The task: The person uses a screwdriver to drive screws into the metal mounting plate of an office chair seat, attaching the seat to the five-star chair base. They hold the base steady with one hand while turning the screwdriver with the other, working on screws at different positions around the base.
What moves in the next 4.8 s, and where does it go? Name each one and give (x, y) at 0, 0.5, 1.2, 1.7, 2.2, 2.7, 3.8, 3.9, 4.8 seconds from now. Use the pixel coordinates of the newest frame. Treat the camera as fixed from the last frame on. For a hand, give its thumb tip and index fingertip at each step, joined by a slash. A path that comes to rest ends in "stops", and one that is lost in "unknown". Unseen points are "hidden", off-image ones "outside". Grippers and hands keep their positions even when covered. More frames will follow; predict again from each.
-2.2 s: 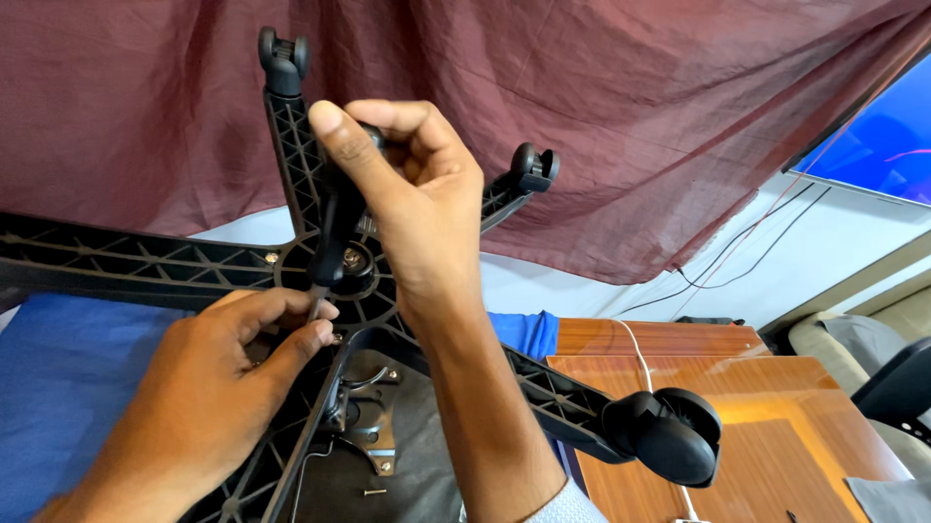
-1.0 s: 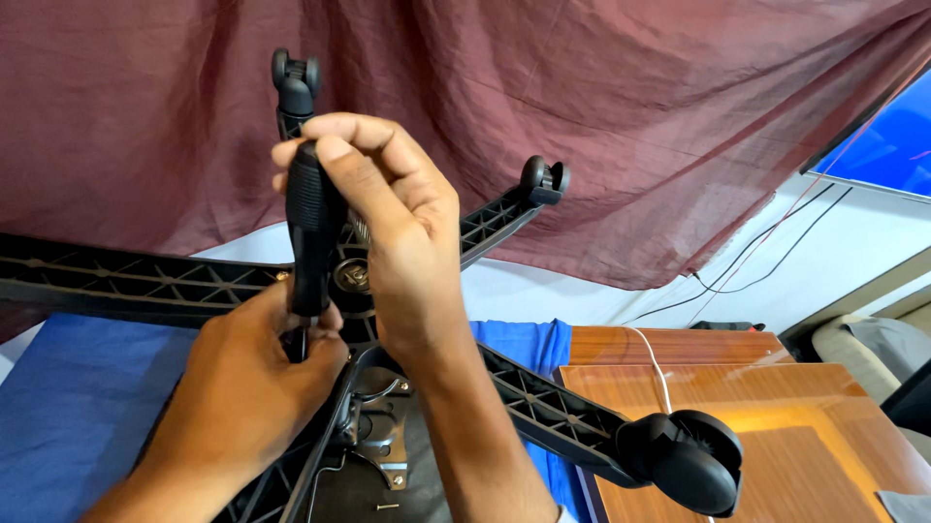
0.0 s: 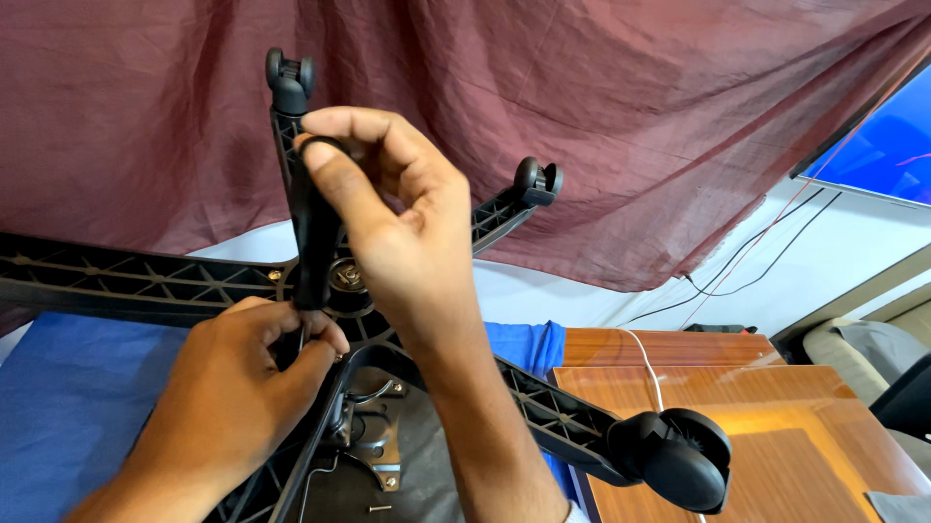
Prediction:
black-handled screwdriver: (316, 235) (320, 235) (360, 225) (346, 225) (366, 239) (373, 234) (367, 255) (364, 264) (373, 251)
left hand: (329, 342)/(331, 337) (329, 335)/(337, 321) (357, 261)/(372, 254) (368, 259)/(386, 269) (387, 283)/(384, 267) (379, 279)/(394, 275) (404, 284)/(388, 283) (400, 302)/(375, 312) (384, 285)/(391, 278)
right hand: (315, 148)/(309, 117) (327, 154)/(333, 127) (437, 170)/(405, 154) (394, 218)/(391, 227) (426, 226)/(400, 245) (415, 195)/(403, 205) (430, 225)/(443, 193) (435, 227)/(454, 189) (405, 222)/(415, 227)

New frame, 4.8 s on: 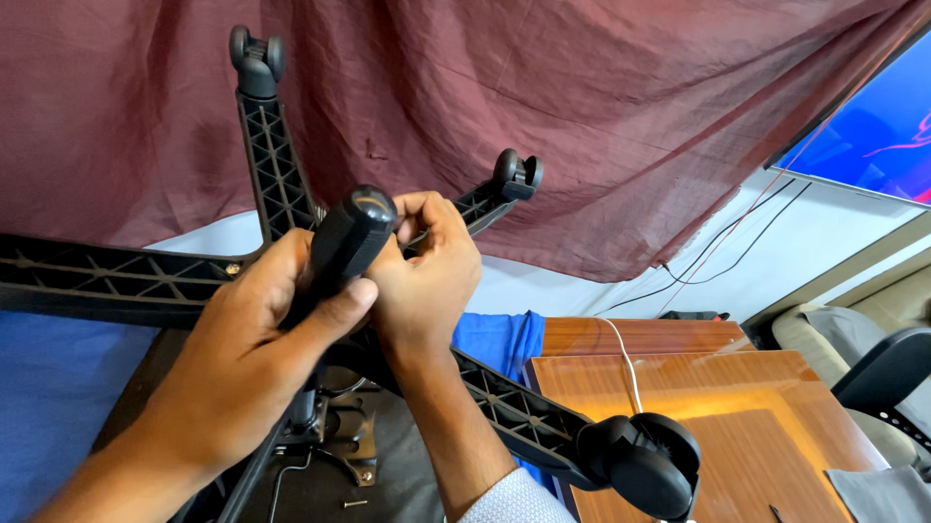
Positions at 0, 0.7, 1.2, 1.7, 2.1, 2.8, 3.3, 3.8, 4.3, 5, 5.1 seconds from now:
black-handled screwdriver: (342, 251) (321, 246) (304, 244) (292, 242) (302, 252) (255, 251) (292, 255) (313, 265) (330, 255) (340, 275) (338, 267)
left hand: (353, 289)/(362, 280) (350, 278)/(337, 276) (261, 351)/(266, 294) (268, 362)/(262, 331) (279, 361)/(270, 334) (279, 359)/(273, 329) (324, 365)/(313, 350) (335, 363)/(308, 336) (336, 364)/(302, 333) (317, 375)/(301, 342) (315, 377)/(298, 343)
right hand: (378, 219)/(389, 223) (352, 162)/(383, 133) (338, 160)/(337, 140) (305, 129)/(306, 120) (320, 150)/(334, 152) (266, 125)/(267, 113) (299, 128)/(282, 106) (318, 146)/(306, 119) (344, 152)/(326, 130) (341, 158)/(356, 160) (338, 161)/(349, 156)

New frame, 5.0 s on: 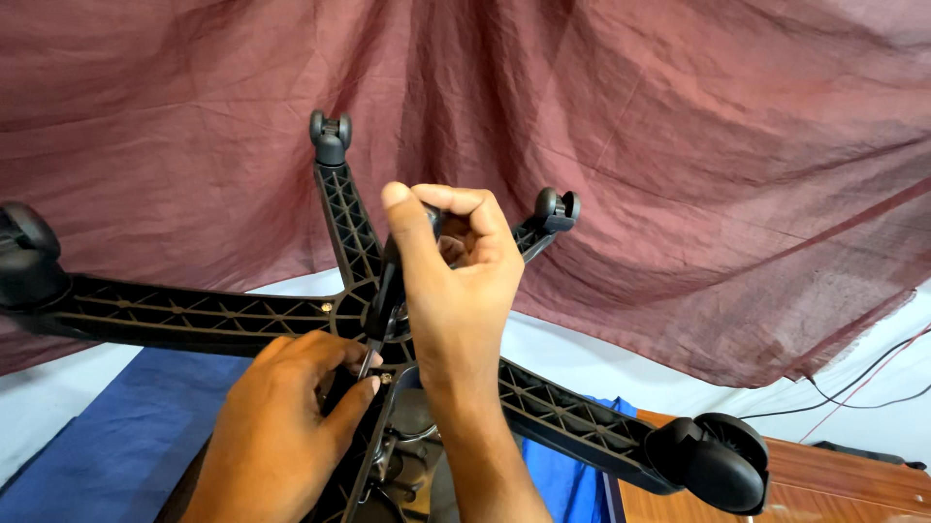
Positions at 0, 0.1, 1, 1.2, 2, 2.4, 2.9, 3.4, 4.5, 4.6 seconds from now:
black-handled screwdriver: (390, 288) (390, 281) (376, 284) (381, 275) (379, 275) (381, 272) (390, 276) (394, 270) (371, 273) (369, 269)
left hand: (370, 387)/(363, 356) (369, 389)/(361, 357) (363, 389)/(356, 359) (365, 386)/(359, 352) (371, 383)/(356, 355) (370, 378)/(355, 352) (369, 373)/(349, 344) stops
right hand: (401, 193)/(415, 197) (400, 196)/(411, 194) (367, 192)/(383, 188) (408, 202)/(393, 189) (389, 196)/(392, 176) (390, 191)/(389, 172) (428, 194)/(415, 184) (424, 182)/(417, 187) (366, 176)/(375, 171) (381, 176)/(377, 168)

